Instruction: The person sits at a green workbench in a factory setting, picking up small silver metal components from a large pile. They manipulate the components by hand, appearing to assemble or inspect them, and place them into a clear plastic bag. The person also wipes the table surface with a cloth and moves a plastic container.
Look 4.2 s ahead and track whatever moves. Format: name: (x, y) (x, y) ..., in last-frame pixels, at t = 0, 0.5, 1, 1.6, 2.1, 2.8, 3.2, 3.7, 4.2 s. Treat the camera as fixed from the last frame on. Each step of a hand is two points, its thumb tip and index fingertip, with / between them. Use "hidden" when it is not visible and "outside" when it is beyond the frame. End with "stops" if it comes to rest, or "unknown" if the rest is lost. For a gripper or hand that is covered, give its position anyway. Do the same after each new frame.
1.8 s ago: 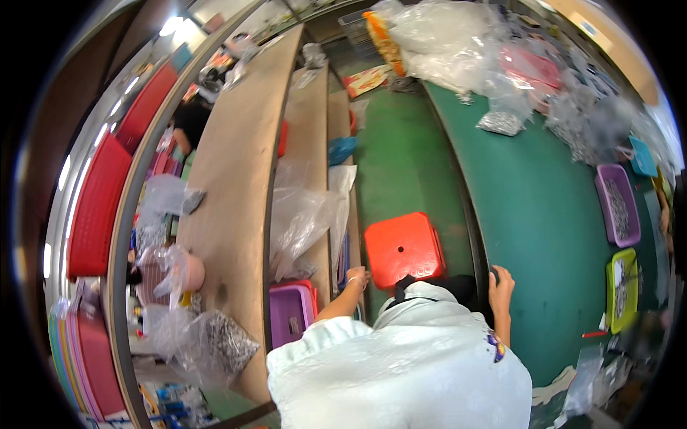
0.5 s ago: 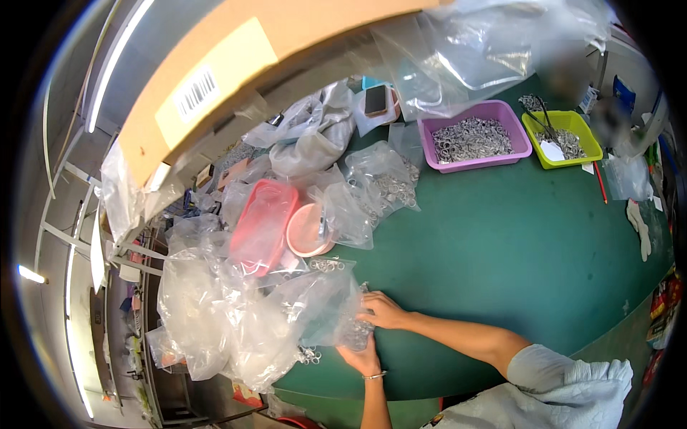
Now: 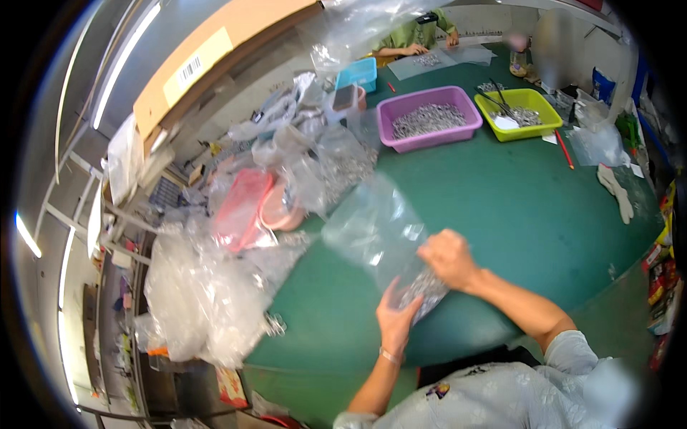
clear plastic bag: (386, 245) (502, 233) (507, 247) (515, 200) (518, 186) (394, 247) (331, 285) stops
pile of small silver components: (422, 292) (502, 252) (510, 242) (473, 227) stops
left hand: (422, 296)/(400, 278) (482, 262)/(474, 261) (502, 242)/(504, 265) (463, 126)/(482, 149) (452, 135)/(476, 152) (355, 275)/(369, 274) (284, 313)/(280, 318) (448, 200)/(440, 184) (480, 264)/(482, 232)
right hand: (420, 254)/(432, 258) (529, 237)/(529, 220) (534, 254)/(537, 245) (557, 160)/(552, 163) (559, 149)/(558, 144) (522, 200)/(521, 199) (543, 182)/(547, 169) (501, 205)/(497, 191) (495, 271)/(486, 250)

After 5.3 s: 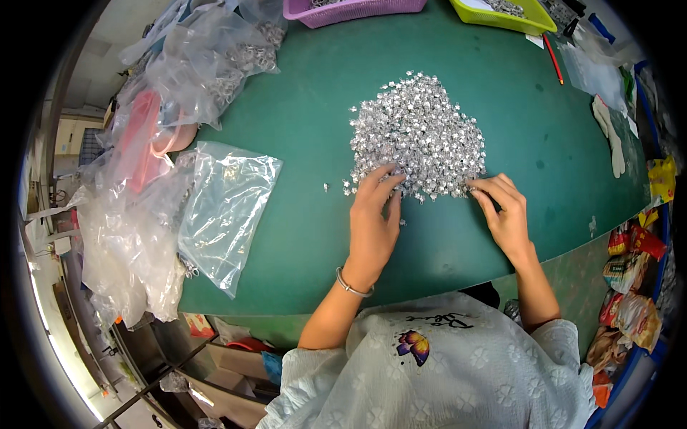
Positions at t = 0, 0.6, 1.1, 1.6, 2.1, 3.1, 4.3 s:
small silver flower-shaped component: (469, 188) (452, 227) (460, 245) (467, 263) (429, 250) (414, 252) (414, 260)
small silver flower-shaped component: hidden hidden hidden hidden (456, 196) (444, 248) (444, 258)
left hand: (395, 191)/(401, 174) (447, 235)/(448, 218) (448, 250)/(452, 239) (453, 267)/(458, 254) (424, 251)/(426, 249) (433, 254)/(437, 240) (437, 263)/(439, 249)
right hand: (476, 192)/(474, 182) (458, 233)/(458, 225) (461, 251)/(466, 238) (463, 270)/(470, 254) (464, 209)/(462, 198) (447, 251)/(448, 245) (450, 263)/(449, 254)

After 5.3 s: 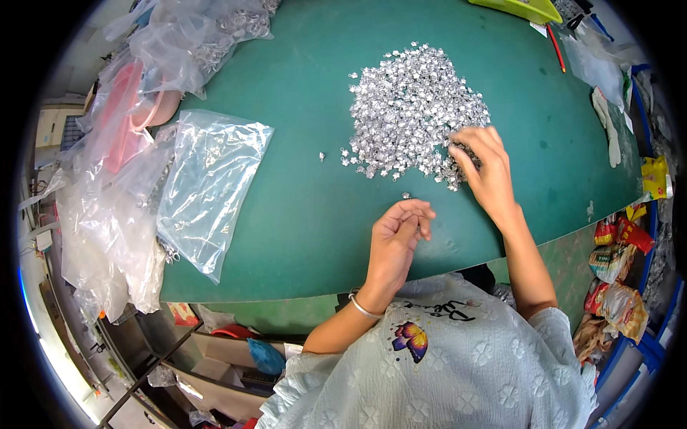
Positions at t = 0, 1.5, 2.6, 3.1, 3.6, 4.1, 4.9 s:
small silver flower-shaped component: hidden hidden (469, 155) (468, 158) (485, 154) (484, 205) (499, 233)
left hand: (418, 212)/(428, 204) (425, 203)/(427, 201) (436, 212)/(446, 194) (433, 137)/(435, 143) (466, 106)/(466, 95) (478, 219)/(484, 197) (492, 246)/(493, 227)
right hand: (455, 154)/(455, 141) (457, 134)/(457, 127) (476, 151)/(475, 150) (473, 157)/(467, 152) (492, 155)/(485, 150) (489, 210)/(488, 198) (503, 228)/(500, 220)

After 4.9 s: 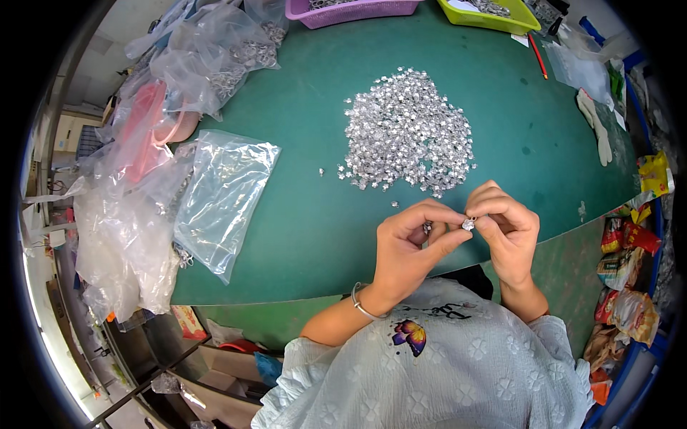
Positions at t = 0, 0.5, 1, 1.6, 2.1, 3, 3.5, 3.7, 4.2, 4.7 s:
small silver flower-shaped component: hidden hidden hidden hidden hidden (457, 191) (453, 221) (454, 228) (453, 236) (464, 208)
left hand: (464, 237)/(462, 219) (464, 236)/(462, 223) (419, 220)/(429, 213) (412, 217)/(421, 203) (419, 230)/(441, 186) (416, 227)/(423, 210) (443, 232)/(443, 213) (448, 236)/(449, 220) (449, 244)/(451, 226) (436, 246)/(438, 198)
right hand: (471, 220)/(467, 212) (468, 221)/(465, 214) (441, 173)/(442, 148) (460, 186)/(459, 177) (463, 191)/(459, 181) (461, 196)/(463, 191) (459, 221)/(459, 218) (459, 228)/(461, 223) (455, 239)/(461, 227) (469, 211)/(473, 205)

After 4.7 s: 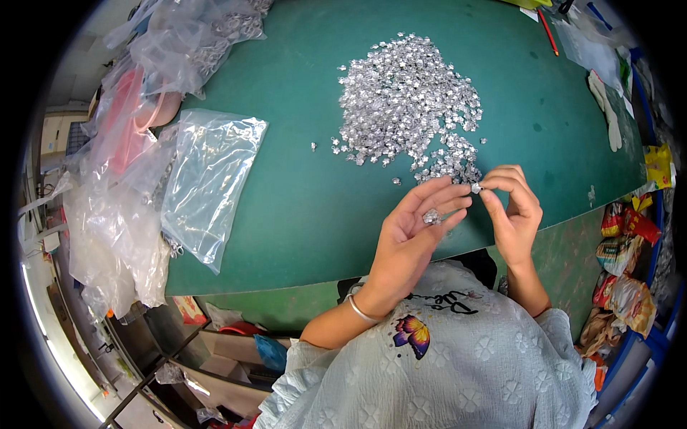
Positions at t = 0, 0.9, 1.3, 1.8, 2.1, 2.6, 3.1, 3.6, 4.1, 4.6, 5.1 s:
small silver flower-shaped component: (476, 188) (483, 189) (438, 210) hidden hidden hidden hidden hidden hidden hidden hidden
small silver flower-shaped component: hidden hidden hidden hidden hidden hidden hidden hidden hidden (437, 134) (457, 183)
left hand: (446, 231)/(448, 176) (446, 241)/(459, 189) (428, 214)/(439, 191) (407, 183)/(417, 166) (414, 181)/(420, 160) (424, 184)/(433, 181) (434, 199)/(443, 197) (425, 197)/(436, 191) (424, 196)/(435, 188) (419, 182)/(424, 168) (451, 188)/(455, 175)
right hand: (481, 192)/(485, 185) (487, 194)/(491, 187) (451, 209)/(452, 201) (444, 138)/(447, 128) (453, 147)/(455, 140) (457, 114)/(457, 93) (440, 189)/(425, 164) (433, 98)/(438, 95) (426, 104)/(428, 99) (444, 130)/(442, 130) (466, 180)/(464, 184)

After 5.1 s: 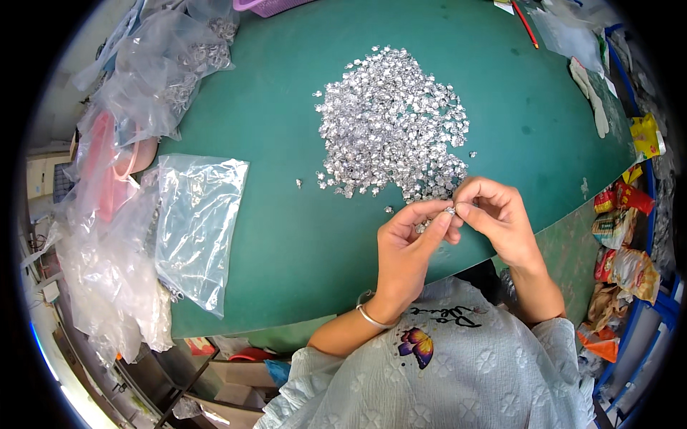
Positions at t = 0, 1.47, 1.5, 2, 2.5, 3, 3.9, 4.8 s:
small silver flower-shaped component: (451, 210) (415, 191) (415, 190) hidden hidden hidden hidden hidden
small silver flower-shaped component: hidden hidden hidden hidden (404, 144) (414, 189) hidden hidden
left hand: (446, 217)/(448, 201) (406, 195)/(417, 183) (407, 195)/(418, 182) (397, 193)/(406, 176) (389, 189)/(396, 167) (408, 200)/(411, 182) (443, 225)/(459, 210) (456, 231)/(472, 233)
right hand: (460, 208)/(459, 212) (432, 185)/(418, 176) (434, 188)/(422, 181) (396, 100)/(402, 90) (411, 148)/(408, 136) (424, 196)/(417, 178) (417, 168)/(404, 153) (416, 170)/(395, 156)

